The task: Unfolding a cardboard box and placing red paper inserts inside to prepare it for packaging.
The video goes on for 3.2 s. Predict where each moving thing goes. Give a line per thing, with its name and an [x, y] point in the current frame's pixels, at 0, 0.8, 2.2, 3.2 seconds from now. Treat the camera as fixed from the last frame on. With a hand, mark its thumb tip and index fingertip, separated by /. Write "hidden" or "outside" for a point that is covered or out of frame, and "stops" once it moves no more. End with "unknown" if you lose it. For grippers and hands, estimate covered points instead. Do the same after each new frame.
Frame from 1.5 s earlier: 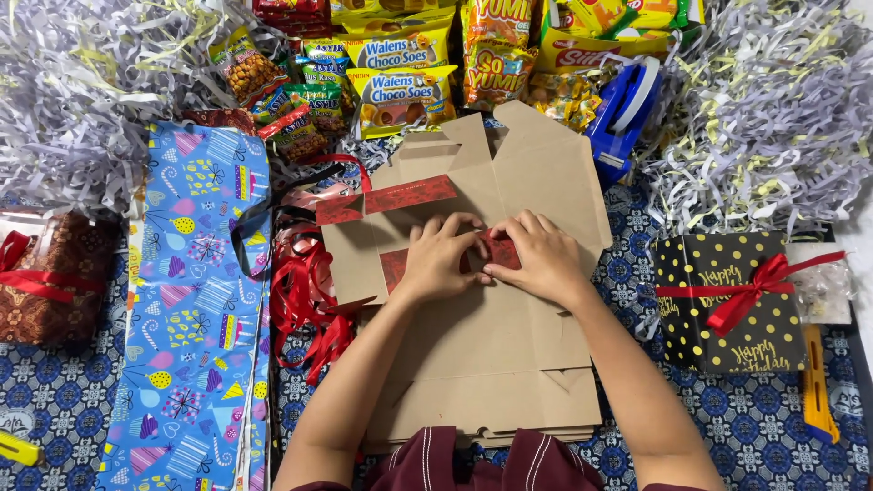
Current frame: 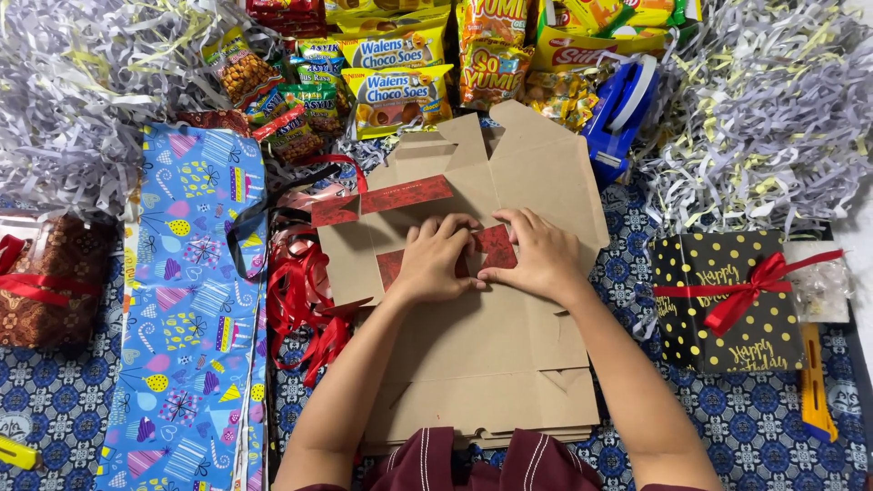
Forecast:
left hand: [481, 291]/[468, 256] [492, 284]/[467, 257] [491, 285]/[470, 248] [457, 196]/[435, 165]
right hand: [484, 279]/[496, 217] [491, 277]/[495, 220] [508, 267]/[494, 225] [486, 179]/[480, 132]

